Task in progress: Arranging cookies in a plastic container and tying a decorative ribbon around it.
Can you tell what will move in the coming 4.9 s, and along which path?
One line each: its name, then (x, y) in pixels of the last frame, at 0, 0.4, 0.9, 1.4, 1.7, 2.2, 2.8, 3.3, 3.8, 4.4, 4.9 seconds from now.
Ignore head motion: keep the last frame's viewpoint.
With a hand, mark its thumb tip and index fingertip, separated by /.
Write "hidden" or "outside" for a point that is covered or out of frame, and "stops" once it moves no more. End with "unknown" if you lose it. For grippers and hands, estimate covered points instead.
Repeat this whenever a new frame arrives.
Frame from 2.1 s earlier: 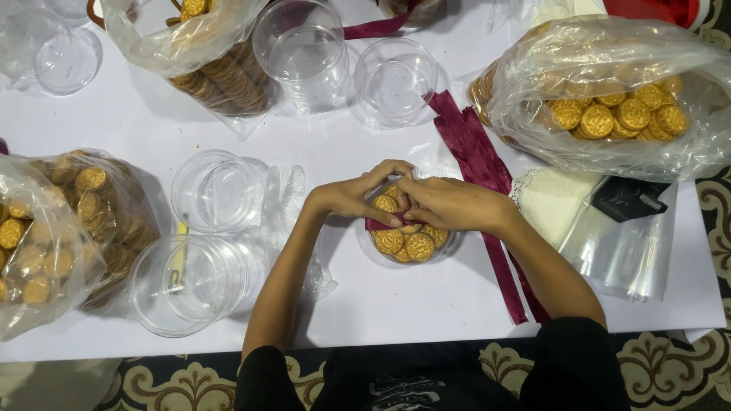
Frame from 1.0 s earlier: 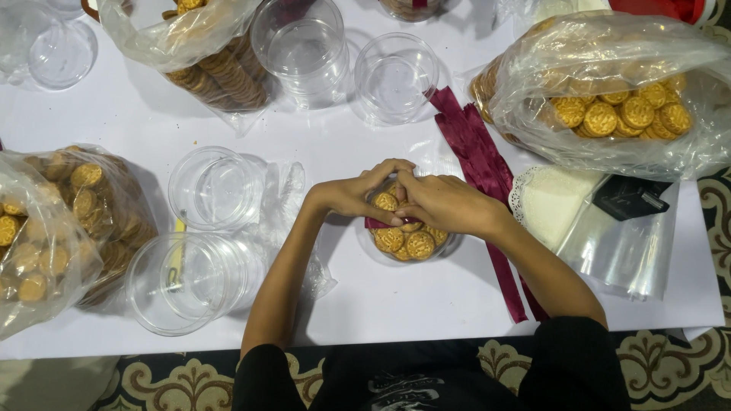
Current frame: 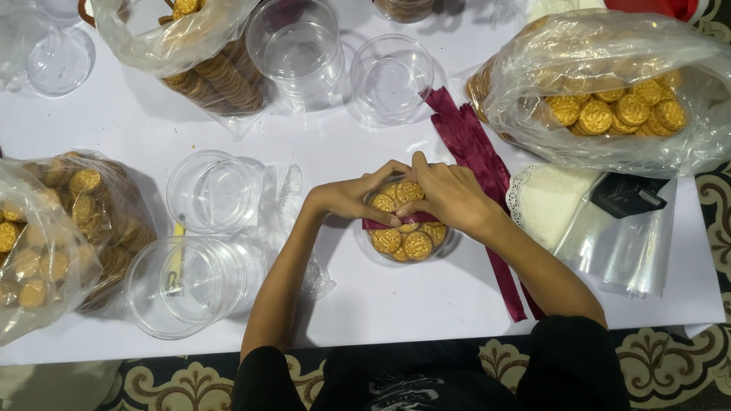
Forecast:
burgundy satin ribbon: hidden hidden hidden hidden hidden (473, 157) (423, 145) (427, 149) (414, 146) (412, 146) (407, 146)
left hand: (395, 231)/(415, 177) (396, 226)/(416, 177) (394, 243)/(418, 175) (381, 271)/(428, 186) (395, 267)/(424, 180) (399, 197)/(398, 146) (408, 171)/(411, 160) (411, 163)/(409, 147) (398, 146)/(396, 124) (405, 156)/(391, 138) (400, 142)/(392, 126)
right hand: (399, 214)/(422, 174) (409, 211)/(422, 182) (454, 168)/(467, 164) (461, 172)/(485, 155) (482, 157)/(481, 153) (486, 152)/(487, 151) (466, 113)/(467, 107) (442, 153)/(437, 95) (424, 150)/(407, 129) (426, 148)/(404, 120) (413, 130)/(406, 116)

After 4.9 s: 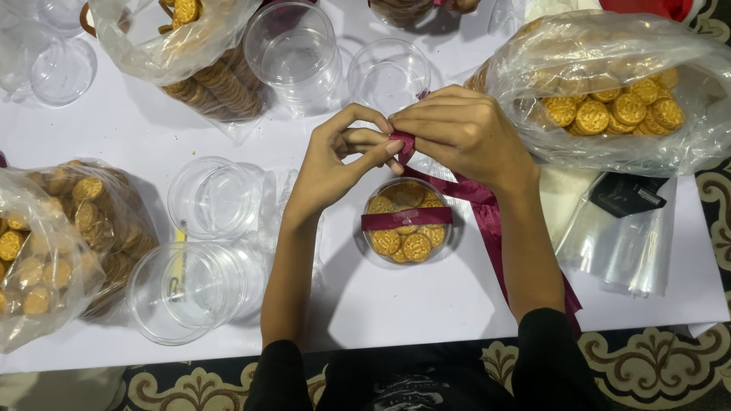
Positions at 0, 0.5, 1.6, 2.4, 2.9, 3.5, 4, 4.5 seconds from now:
burgundy satin ribbon: (403, 151) (403, 146) (395, 143) (424, 132) (398, 140) (395, 145) (382, 129) (380, 141)
left hand: (395, 147)/(388, 131) (398, 149)/(391, 136) (379, 109)/(372, 71) (406, 157)/(404, 137) (390, 120)/(390, 94) (385, 111)/(376, 76) (392, 127)/(357, 67) (385, 128)/(347, 70)
right hand: (409, 135)/(401, 122) (405, 129)/(400, 121) (395, 149)/(392, 155) (422, 104)/(431, 139) (391, 151)/(391, 113) (393, 133)/(388, 131) (385, 159)/(384, 148) (404, 152)/(394, 128)

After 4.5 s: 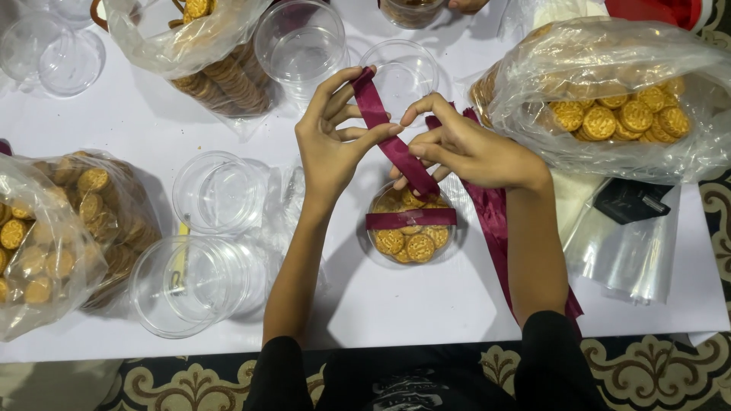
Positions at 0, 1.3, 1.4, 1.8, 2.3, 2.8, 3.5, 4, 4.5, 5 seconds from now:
burgundy satin ribbon: (389, 139) (432, 137) (438, 140) (443, 137) (412, 154) (411, 155) (413, 146) (391, 122) (393, 116) (395, 137)
left hand: (395, 127)/(360, 68) (413, 201)/(417, 92) (410, 203)/(419, 94) (401, 202)/(423, 96) (397, 204)/(416, 137) (409, 198)/(424, 133) (428, 183)/(419, 96) (407, 143)/(375, 61) (392, 135)/(415, 101) (409, 149)/(401, 125)
right hand: (413, 151)/(404, 127) (440, 96)/(445, 76) (439, 101)/(442, 67) (439, 100)/(496, 32) (424, 119)/(418, 124) (443, 170)/(437, 100) (417, 133)/(400, 118) (405, 130)/(414, 127) (403, 151)/(409, 130) (415, 133)/(433, 98)

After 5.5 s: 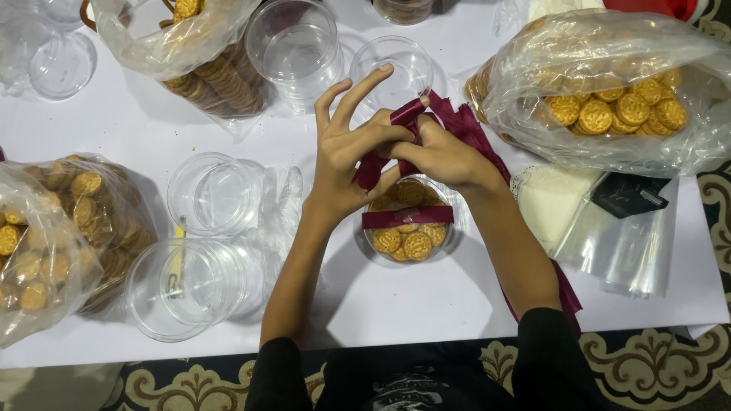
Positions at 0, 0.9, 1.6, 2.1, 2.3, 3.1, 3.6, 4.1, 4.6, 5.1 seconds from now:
burgundy satin ribbon: (388, 143) (403, 146) (400, 144) (392, 142) (395, 150) (397, 127) stops
left hand: (409, 162)/(407, 132) (413, 170)/(407, 141) (404, 164)/(403, 119) (406, 169)/(388, 97) (404, 190)/(385, 97) (416, 152)/(381, 89) (417, 166)/(376, 77) (413, 162)/(382, 81) (406, 161)/(397, 107) (404, 159)/(398, 122)
right hand: (389, 150)/(377, 136) (412, 160)/(397, 146) (436, 148)/(408, 139) (435, 160)/(424, 153) (422, 165)/(419, 162) (402, 117)/(406, 102) (413, 127)/(412, 116) (414, 121)/(401, 112) (407, 119)/(406, 109) (408, 113)/(404, 105)

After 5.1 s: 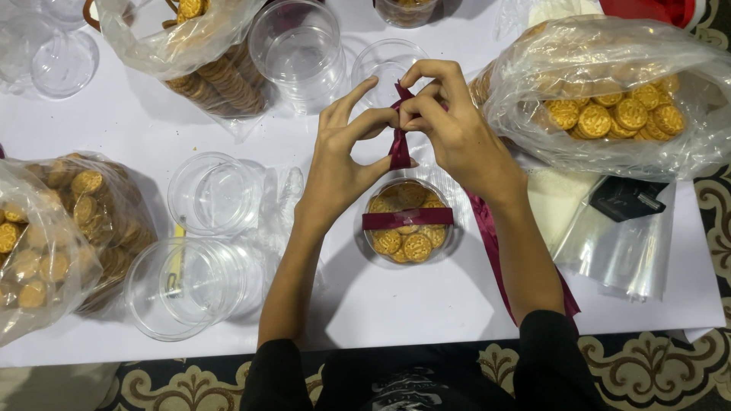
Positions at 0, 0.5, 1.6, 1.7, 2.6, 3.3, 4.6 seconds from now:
burgundy satin ribbon: (400, 134) (394, 135) (399, 153) (405, 160) (406, 165) (409, 156) (394, 140)
left hand: (404, 161)/(398, 124) (397, 163)/(390, 136) (403, 181)/(401, 150) (402, 183)/(406, 155) (399, 191)/(408, 161) (398, 180)/(414, 151) (397, 165)/(400, 132)
right hand: (408, 115)/(405, 107) (402, 106)/(427, 66) (406, 178)/(398, 146) (416, 185)/(408, 156) (409, 184)/(405, 165) (408, 174)/(412, 146) (395, 145)/(415, 109)

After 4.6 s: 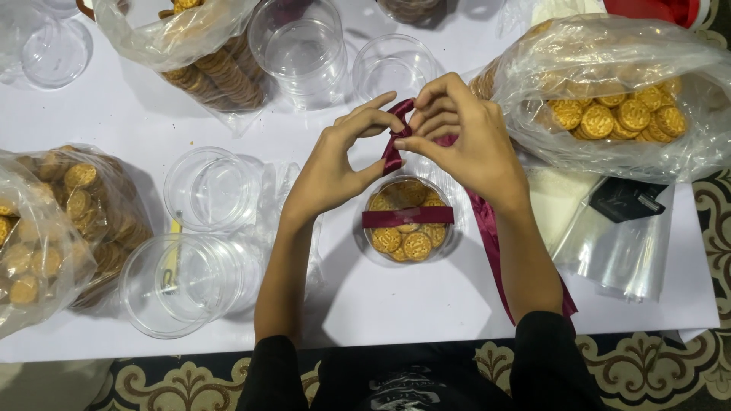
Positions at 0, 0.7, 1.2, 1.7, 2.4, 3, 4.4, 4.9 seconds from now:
burgundy satin ribbon: (397, 137) (398, 139) (393, 138) (390, 134) (388, 142) (400, 173) (388, 165) (390, 158)
left hand: (401, 162)/(404, 128) (402, 173)/(400, 121) (399, 170)/(404, 124) (393, 174)/(388, 108) (386, 185)/(383, 101) (390, 204)/(409, 123) (387, 194)/(397, 136) (383, 181)/(386, 127)
right hand: (398, 142)/(419, 105) (427, 161)/(421, 143) (407, 151)/(411, 131) (425, 165)/(417, 146) (428, 170)/(415, 161) (437, 153)/(427, 145) (417, 150)/(417, 140) (430, 159)/(432, 152)

